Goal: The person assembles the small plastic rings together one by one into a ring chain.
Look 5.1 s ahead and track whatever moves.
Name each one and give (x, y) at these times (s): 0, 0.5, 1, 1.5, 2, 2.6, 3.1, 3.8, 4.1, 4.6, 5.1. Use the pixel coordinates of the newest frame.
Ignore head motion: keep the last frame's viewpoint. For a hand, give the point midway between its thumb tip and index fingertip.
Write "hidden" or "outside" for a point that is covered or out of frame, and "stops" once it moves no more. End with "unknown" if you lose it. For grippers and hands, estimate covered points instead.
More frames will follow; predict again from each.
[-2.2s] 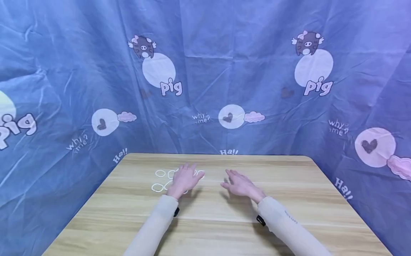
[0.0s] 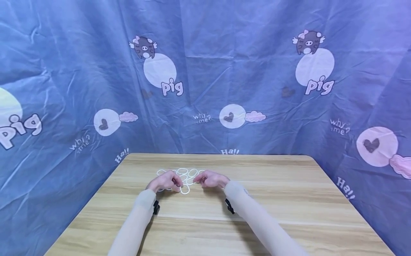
small white plastic ring: (185, 189) (184, 189) (185, 190) (185, 191) (184, 191) (189, 189) (196, 187) (205, 182) (207, 182) (211, 183) (216, 184)
small white plastic ring: (189, 181) (193, 185) (196, 189) (198, 191) (202, 191) (212, 188) (216, 187) (219, 186) (222, 185) stops
left hand: (183, 191) (182, 192) (187, 192) (186, 193) (185, 193) (189, 194) (200, 193) (208, 183) (209, 184) (213, 186) (216, 188)
right hand: (202, 187) (203, 190) (201, 190) (201, 194) (207, 193) (216, 190) (222, 189) (224, 189) stops

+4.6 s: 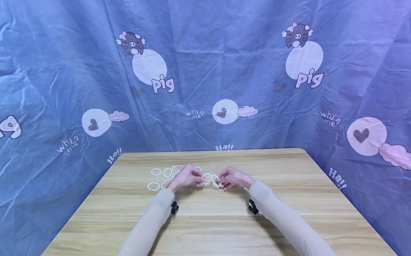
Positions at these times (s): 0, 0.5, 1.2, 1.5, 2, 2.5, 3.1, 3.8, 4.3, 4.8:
small white plastic ring: (205, 179) (210, 180) (212, 181) (211, 180) (210, 179) (210, 178) (212, 177) (211, 184) (216, 185) (216, 184)
small white plastic ring: (216, 181) (217, 181) (217, 181) (216, 179) (215, 178) (215, 177) (214, 177) (221, 181) (224, 182) (220, 189)
left hand: (208, 182) (211, 184) (212, 184) (210, 184) (209, 183) (209, 182) (212, 182) (213, 187) (216, 189) (216, 188)

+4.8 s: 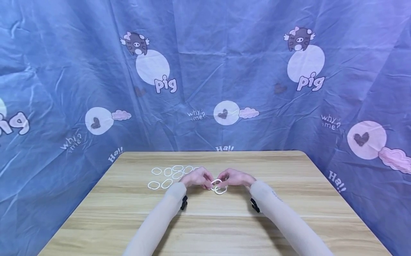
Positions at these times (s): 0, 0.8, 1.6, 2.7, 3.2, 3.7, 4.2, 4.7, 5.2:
small white plastic ring: (220, 190) (215, 186) (227, 185) (232, 185) (234, 187) stops
small white plastic ring: (167, 183) (167, 183) (167, 183) (167, 183) (167, 183) (168, 184) (168, 184) (173, 193) (175, 195)
left hand: (216, 188) (214, 188) (211, 185) (179, 180) (171, 185) (171, 186) (172, 186) (172, 187) (176, 195)
right hand: (221, 189) (221, 191) (224, 187) (229, 185) stops

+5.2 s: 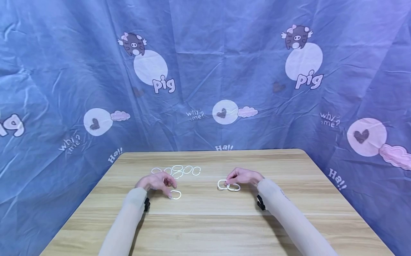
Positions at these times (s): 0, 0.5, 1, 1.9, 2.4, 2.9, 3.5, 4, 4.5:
small white plastic ring: (175, 195) (175, 193) (175, 187) (190, 184) (197, 183) (203, 180) (210, 179) (216, 179) (217, 180)
left hand: (175, 194) (174, 195) (177, 191) (190, 188) (197, 188) (204, 187) (211, 186) (215, 185) (217, 185)

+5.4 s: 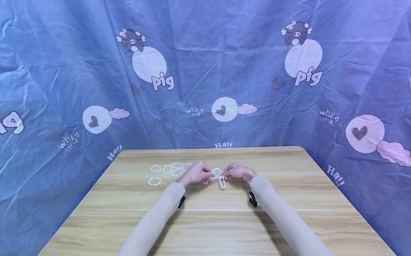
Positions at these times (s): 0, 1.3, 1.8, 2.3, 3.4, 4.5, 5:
small white plastic ring: (218, 176) (218, 168) (220, 179) (222, 182) (223, 183) (220, 178) (218, 176)
small white plastic ring: (222, 183) (226, 171) (229, 181) (229, 181) (226, 180) stops

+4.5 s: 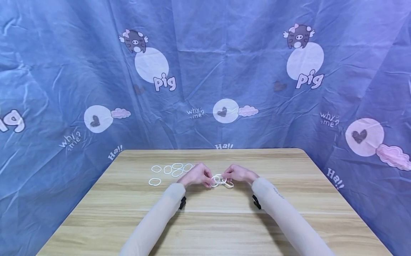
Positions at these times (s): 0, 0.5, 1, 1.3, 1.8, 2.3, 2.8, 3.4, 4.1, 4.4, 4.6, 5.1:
small white plastic ring: (221, 179) (218, 177) (218, 175) (219, 176) (222, 176) (216, 190) (216, 187) (227, 184) (227, 184) (226, 185) (227, 184) (231, 184)
small white plastic ring: (228, 183) (225, 182) (223, 181) (225, 179) (227, 179) (224, 187) (223, 186) (236, 183) (237, 183) (235, 184) (234, 184) (237, 184)
right hand: (228, 180) (226, 179) (226, 177) (226, 178) (226, 176) (223, 181) (223, 190) (236, 187) (225, 179) (223, 183) (223, 182) (226, 181)

